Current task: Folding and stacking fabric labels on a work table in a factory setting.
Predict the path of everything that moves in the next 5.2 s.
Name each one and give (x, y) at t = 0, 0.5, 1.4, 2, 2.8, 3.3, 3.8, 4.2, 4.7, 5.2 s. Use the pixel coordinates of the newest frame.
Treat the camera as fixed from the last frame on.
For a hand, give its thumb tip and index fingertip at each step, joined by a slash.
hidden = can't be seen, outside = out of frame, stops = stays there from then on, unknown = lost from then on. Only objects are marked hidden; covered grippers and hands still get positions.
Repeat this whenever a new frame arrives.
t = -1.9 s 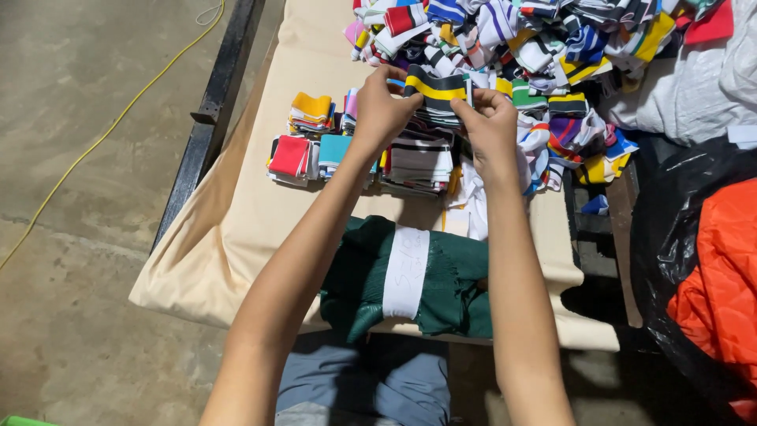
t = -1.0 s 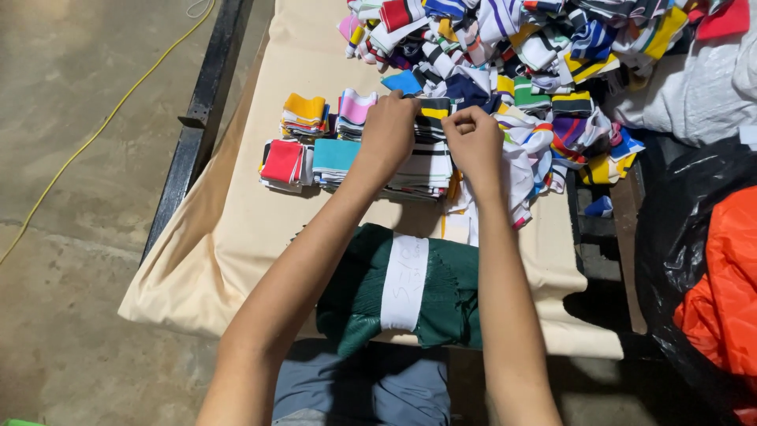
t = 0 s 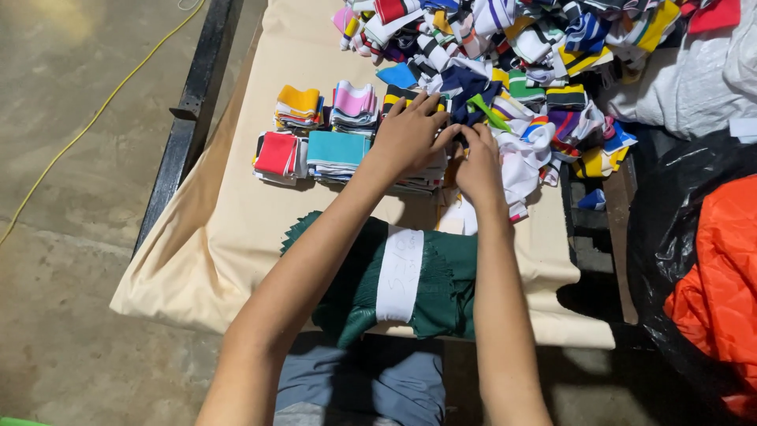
bunch of white and pink fabric strips: (511, 172) (504, 173) (501, 174) (503, 172) (502, 168) (508, 170) (508, 177) (517, 178) (504, 176) (500, 183)
left hand: (456, 127)/(451, 117) (462, 225)/(455, 224) (467, 229)/(460, 211) (473, 233)/(470, 221) (481, 232)/(477, 206) (481, 234)/(477, 170) (482, 226)/(482, 196) (480, 217)/(481, 165) (483, 223)/(478, 215) (489, 228)/(489, 199)
right hand: (459, 148)/(459, 127) (465, 222)/(480, 180) (477, 194)/(480, 189) (467, 195)/(481, 191) (481, 188)/(526, 169) (518, 189)/(532, 170) (513, 178)/(527, 169) (498, 184)/(487, 181) (503, 185)/(511, 177) (519, 180)/(509, 169)

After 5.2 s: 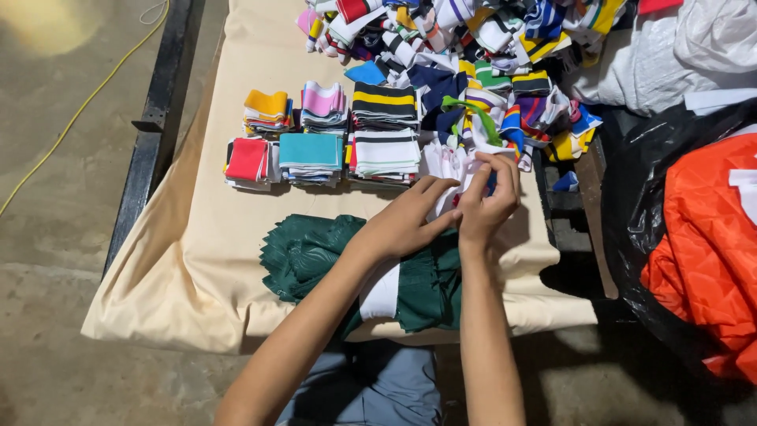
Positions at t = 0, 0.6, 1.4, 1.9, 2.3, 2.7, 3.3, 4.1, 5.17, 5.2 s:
blue, yellow and red striped label: (511, 122) (512, 122) (465, 160) (359, 202) (352, 204) (330, 222) (327, 231) (419, 135) (383, 237) (382, 238)
bunch of white and pink fabric strips: (461, 164) (445, 225) stops
left hand: (461, 213)/(459, 186) (455, 211)/(454, 207) (475, 176)/(482, 108) (331, 161)/(356, 150) (349, 198)/(377, 175) (330, 210)/(353, 185) (315, 224)/(354, 186) (388, 269)/(408, 261) (381, 233)/(399, 227) (383, 238)/(398, 227)
right hand: (487, 165)/(477, 155) (494, 145)/(497, 135) (479, 149)/(480, 138) (408, 213)/(404, 194) (346, 235)/(348, 207) (328, 246)/(330, 229) (345, 223)/(345, 223) (453, 52)/(444, 67) (382, 228)/(388, 210) (384, 229)/(390, 211)

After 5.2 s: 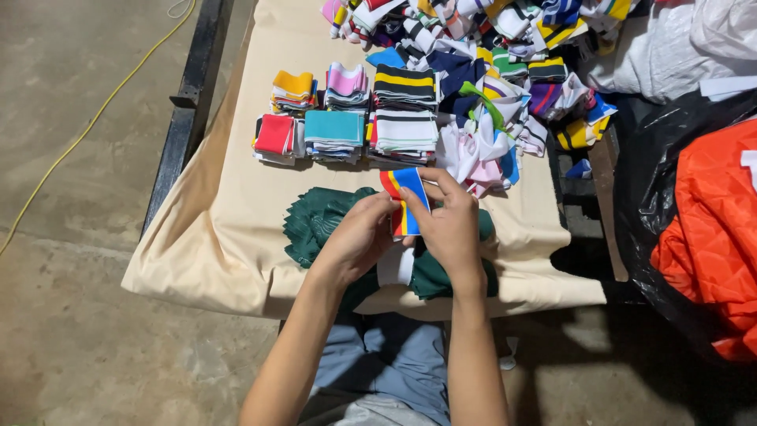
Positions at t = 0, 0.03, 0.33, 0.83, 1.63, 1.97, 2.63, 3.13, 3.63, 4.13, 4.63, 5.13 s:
blue, yellow and red striped label: (406, 199) (405, 200) (402, 208) (402, 218) (394, 221) (396, 235) (401, 209) (409, 181) (416, 166) (411, 167) (424, 162) (420, 164)
left hand: (402, 201)/(418, 199) (404, 206)/(417, 198) (400, 212)/(413, 196) (395, 224)/(407, 204) (407, 184)/(423, 176) (400, 150)/(419, 139) (392, 133)/(443, 166) (415, 134)/(446, 134) (412, 109)/(446, 107) (400, 126)/(428, 118) (418, 140)/(443, 134) (416, 151)/(439, 137)
right hand: (405, 191)/(411, 176) (406, 193)/(412, 177) (412, 200)/(424, 184) (401, 254)/(399, 240) (406, 261)/(400, 261) (411, 299)/(408, 294) (412, 167)/(416, 163) (416, 189)/(429, 174) (418, 181)/(411, 191) (435, 171)/(420, 191) (436, 142)/(425, 159) (432, 145)/(422, 159)

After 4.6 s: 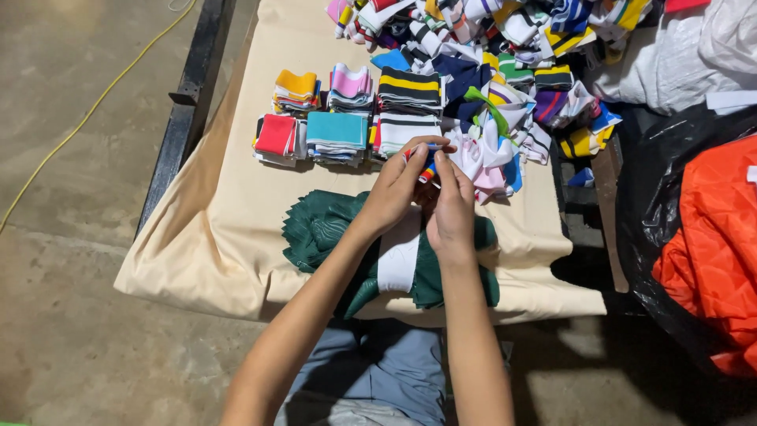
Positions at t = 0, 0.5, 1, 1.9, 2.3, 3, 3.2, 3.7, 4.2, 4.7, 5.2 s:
blue, yellow and red striped label: (428, 166) (425, 168) (428, 170) (431, 163) (423, 161) (378, 117) (363, 77) (357, 82) (355, 74) stops
bunch of white and pink fabric strips: (481, 160) (481, 160) (481, 160) (481, 160) (481, 160) (481, 160) (481, 160) (481, 160) (481, 160) (484, 154) (499, 144)
left hand: (422, 143)/(447, 138) (419, 154)/(443, 140) (407, 150)/(443, 139) (424, 154)/(423, 138) (421, 160)/(415, 143) (364, 114)/(347, 103) (351, 73)/(344, 79) (353, 87)/(349, 82) (452, 126)/(450, 128) (477, 178)/(473, 188) (473, 172)/(465, 192)
right hand: (440, 145)/(428, 162) (436, 148)/(425, 162) (445, 163)/(434, 171) (447, 160)/(438, 168) (438, 166)/(433, 176) (391, 121)/(398, 116) (377, 77)/(370, 75) (372, 86)/(370, 86) (456, 128)/(459, 126) (473, 163)/(486, 148) (491, 135)/(496, 139)

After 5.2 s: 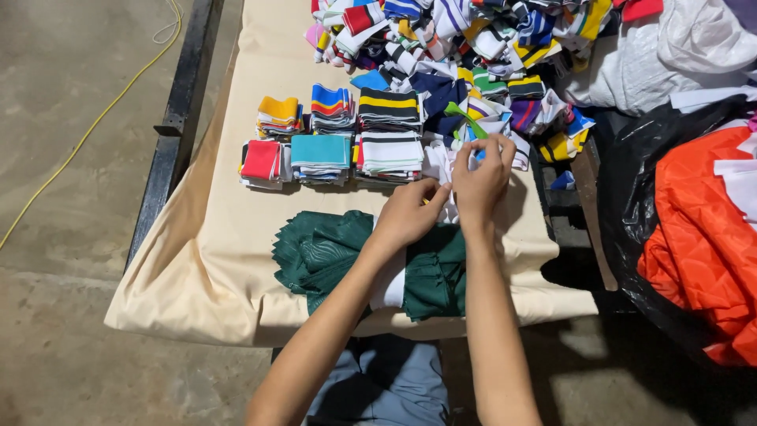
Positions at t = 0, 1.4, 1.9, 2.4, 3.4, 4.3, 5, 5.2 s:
yellow, purple and white striped label: (427, 202) (430, 204) (450, 178) (445, 174) (432, 171) (437, 172) (444, 152) (441, 157)
lime green fabric strip: (468, 123) (437, 192) (473, 168) (456, 189) (477, 187) hidden (468, 165) (468, 165)
left hand: (450, 185)/(445, 204) (431, 170)/(450, 172) (452, 187)/(453, 179) (442, 182)/(450, 173) (415, 167)/(431, 147) (421, 178)/(434, 163) (414, 180)/(417, 177) (402, 168)/(453, 187)
right hand: (467, 147)/(471, 151) (454, 185)/(449, 187) (459, 191)/(463, 196) (464, 191)/(449, 206) (487, 184)/(491, 173) (461, 152)/(449, 149) (451, 144)/(443, 152) (449, 162)/(445, 162)

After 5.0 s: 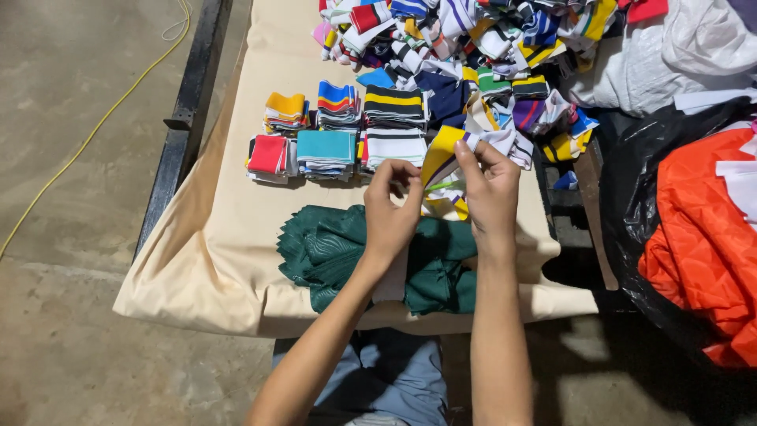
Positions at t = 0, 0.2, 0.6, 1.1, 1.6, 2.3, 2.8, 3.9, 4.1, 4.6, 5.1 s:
yellow, purple and white striped label: (446, 150) (442, 155) (402, 194) (408, 195) (411, 168) (400, 173) (397, 179) (411, 174) (412, 175) (412, 179) (397, 160)
left hand: (416, 177)/(419, 174) (404, 164)/(454, 185) (408, 142)/(431, 131) (423, 191)/(428, 204) (420, 155)/(424, 161) (408, 158)/(414, 153) (400, 151)/(410, 149) (415, 166)/(425, 168) (416, 167)/(424, 168) (416, 171)/(420, 170) (379, 138)/(397, 147)
right hand: (453, 142)/(445, 150) (450, 160)/(446, 160) (429, 213)/(430, 238) (416, 150)/(412, 161) (421, 160)/(414, 156) (408, 167)/(416, 152) (405, 162)/(411, 155) (421, 159)/(431, 163) (422, 160)/(432, 163) (423, 161)/(433, 164) (388, 183)/(392, 181)

